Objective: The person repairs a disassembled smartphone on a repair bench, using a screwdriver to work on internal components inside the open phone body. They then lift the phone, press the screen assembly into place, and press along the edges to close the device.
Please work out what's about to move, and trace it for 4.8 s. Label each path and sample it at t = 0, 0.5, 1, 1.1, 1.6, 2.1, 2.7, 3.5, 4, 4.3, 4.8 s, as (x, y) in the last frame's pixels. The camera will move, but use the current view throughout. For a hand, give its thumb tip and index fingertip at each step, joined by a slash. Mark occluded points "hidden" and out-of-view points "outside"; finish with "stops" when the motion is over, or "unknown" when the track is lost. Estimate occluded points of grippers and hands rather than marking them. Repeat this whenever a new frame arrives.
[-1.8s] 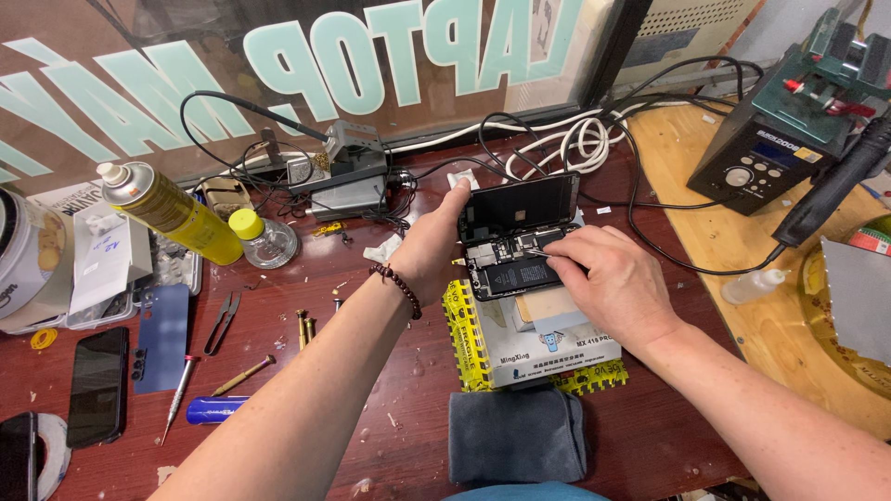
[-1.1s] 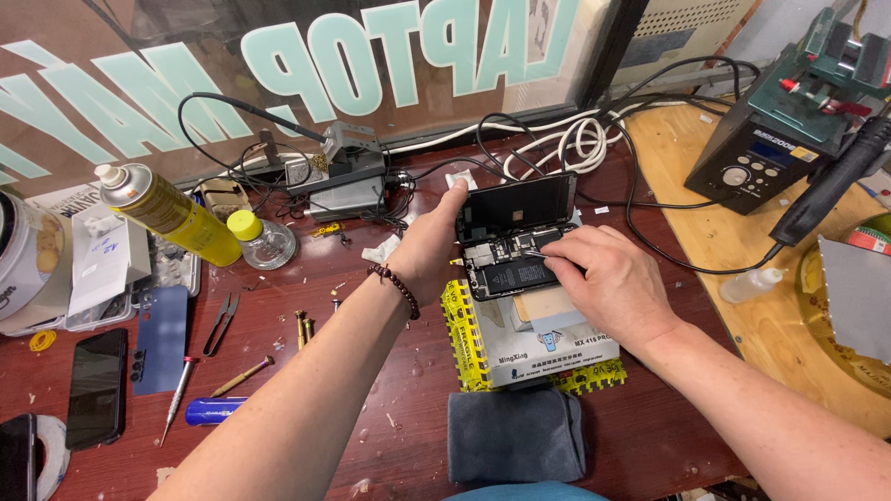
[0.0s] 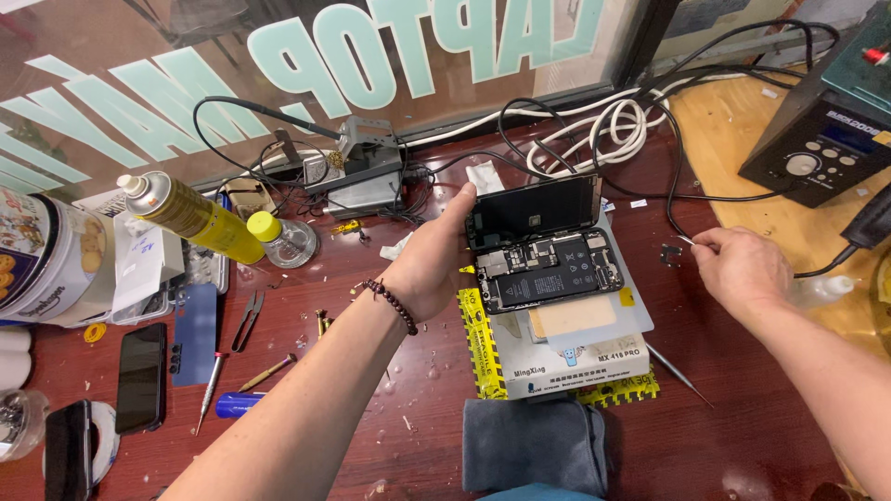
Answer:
metal tweezers with perforated handle: (692, 242) (697, 225) (634, 233) (616, 252) (589, 236) (574, 256) (571, 249) (544, 251) stops
left hand: (467, 188)/(506, 219) (467, 188)/(507, 217) (474, 184)/(511, 209) (475, 183)/(510, 208) (482, 178)/(516, 203) stops
right hand: (697, 250)/(698, 244) (699, 236)/(703, 235) (639, 256)/(637, 244) (619, 267)/(620, 259) (567, 253)/(583, 240) (584, 270)/(586, 260) (580, 259)/(581, 253) (549, 262)/(548, 253) stops

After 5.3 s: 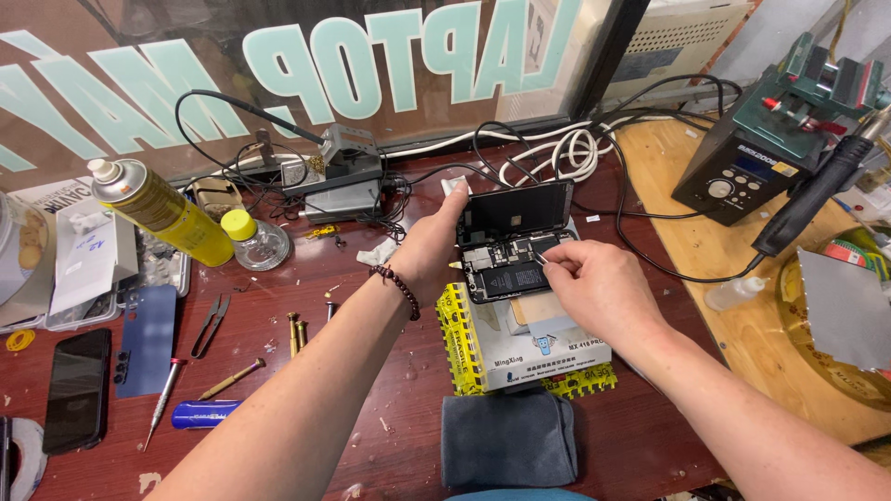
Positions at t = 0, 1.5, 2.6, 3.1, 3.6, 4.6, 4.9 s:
metal tweezers with perforated handle: (539, 257) (552, 219) (555, 216) (546, 216) (527, 220) (551, 213) (540, 215)
right hand: (550, 269)/(547, 258) (544, 256)/(546, 252) (548, 252)/(551, 252) (544, 258)/(551, 252) stops

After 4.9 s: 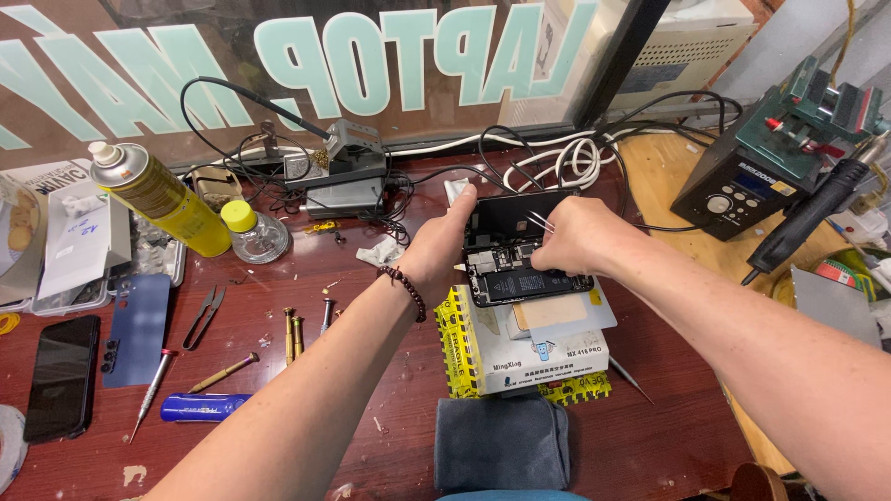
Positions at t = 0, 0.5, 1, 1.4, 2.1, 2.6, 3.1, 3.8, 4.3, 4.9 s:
metal tweezers with perforated handle: (543, 223) (531, 224) (554, 226) (543, 223) (566, 243) (578, 232) (579, 238) (585, 279) (589, 298) (590, 298)
right hand: (541, 263)/(555, 258) (539, 261)/(556, 267) (542, 268)/(555, 263) (540, 262)/(553, 256) (555, 265)/(548, 232) (560, 252)/(558, 231) (561, 255)/(559, 238) (559, 257)/(553, 240) (567, 261)/(560, 245) (568, 255)/(562, 251)

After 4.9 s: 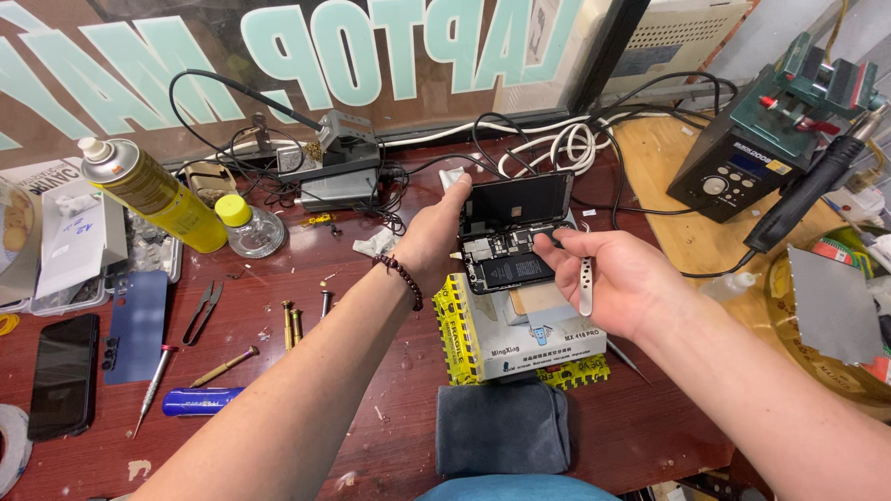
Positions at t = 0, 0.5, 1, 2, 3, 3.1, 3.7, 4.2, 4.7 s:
metal tweezers with perforated handle: (586, 283) (588, 282) (547, 240) (512, 254) stops
right hand: (564, 240)/(558, 236) (567, 238)/(557, 238) (538, 257)/(538, 240) (518, 262)/(520, 257) stops

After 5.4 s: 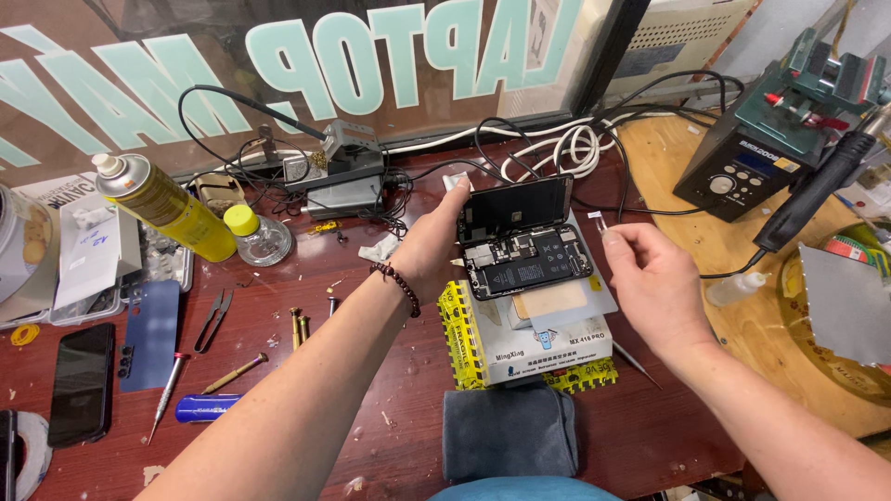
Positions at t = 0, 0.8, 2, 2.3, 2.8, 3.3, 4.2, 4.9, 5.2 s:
black smartphone with hinged-open screen: (522, 245) (517, 247) (517, 250) (520, 252) (522, 261) (513, 267) (497, 220) (517, 232) (518, 248)
metal tweezers with perforated handle: (601, 225) hidden hidden (675, 271) (682, 345) (682, 345) hidden hidden hidden
left hand: (465, 182)/(499, 207) (465, 186)/(494, 214) (470, 199)/(491, 218) (485, 226)/(493, 233) (494, 308)/(494, 246) (479, 312)/(450, 218) (432, 174)/(532, 190) (449, 185)/(551, 210) (452, 204)/(556, 225)
right hand: (606, 238)/(600, 242) (550, 280)/(537, 255) (562, 271)/(564, 239) (658, 268)/(661, 269) (636, 281)/(648, 253) (540, 298)/(500, 222) (543, 186)/(546, 164) (559, 214)/(537, 191) (556, 237)/(535, 207)

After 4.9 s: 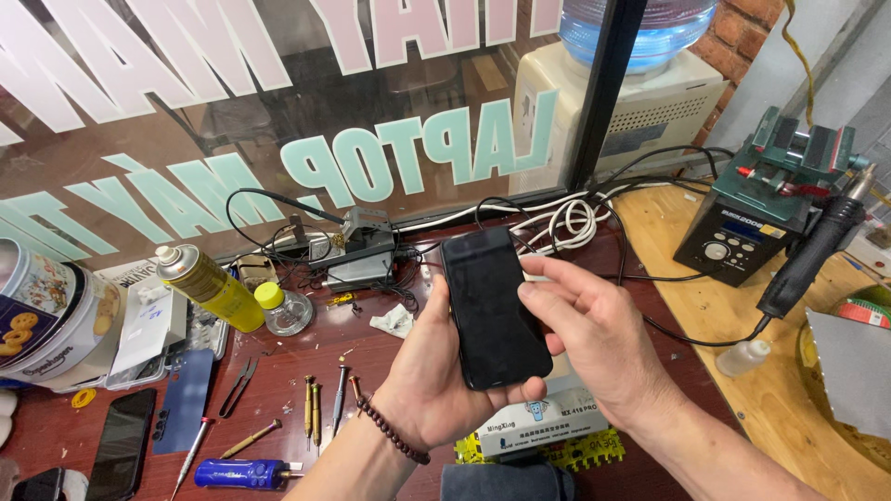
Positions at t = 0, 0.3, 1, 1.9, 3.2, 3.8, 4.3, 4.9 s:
black smartphone with hinged-open screen: (494, 308) (498, 322) (494, 326) (521, 315) (517, 315) (511, 309) (509, 308) (514, 296)
left hand: (432, 267)/(522, 287) (437, 282)/(529, 300) (436, 287)/(522, 312) (462, 275)/(555, 302) (461, 274)/(551, 303) (454, 265)/(544, 294) (452, 265)/(543, 295) (460, 255)/(544, 278)
right hand: (528, 291)/(515, 268) (532, 312)/(517, 282) (525, 323)/(519, 293) (555, 321)/(536, 288) (554, 329)/(534, 289) (546, 323)/(527, 282) (545, 322)/(526, 280) (529, 302)/(527, 266)

